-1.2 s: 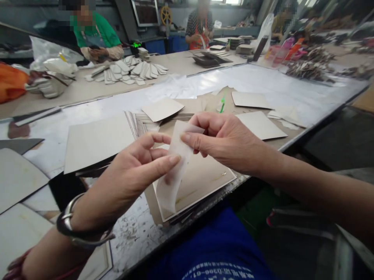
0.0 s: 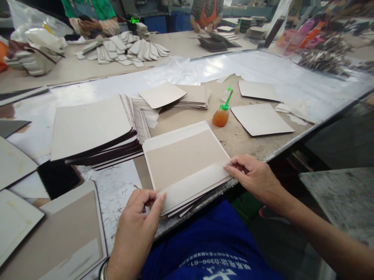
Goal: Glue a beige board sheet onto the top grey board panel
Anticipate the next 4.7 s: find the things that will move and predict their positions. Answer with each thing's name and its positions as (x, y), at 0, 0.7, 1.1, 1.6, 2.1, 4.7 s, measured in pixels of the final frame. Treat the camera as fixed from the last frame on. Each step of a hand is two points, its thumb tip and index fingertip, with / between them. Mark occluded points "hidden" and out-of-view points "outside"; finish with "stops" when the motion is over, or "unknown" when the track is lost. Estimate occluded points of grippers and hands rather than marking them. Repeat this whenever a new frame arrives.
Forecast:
right hand: (227, 167)/(229, 171) (227, 168)/(229, 171) (226, 168)/(229, 171) (226, 169)/(228, 171) (225, 169)/(228, 171) (240, 161)/(238, 163)

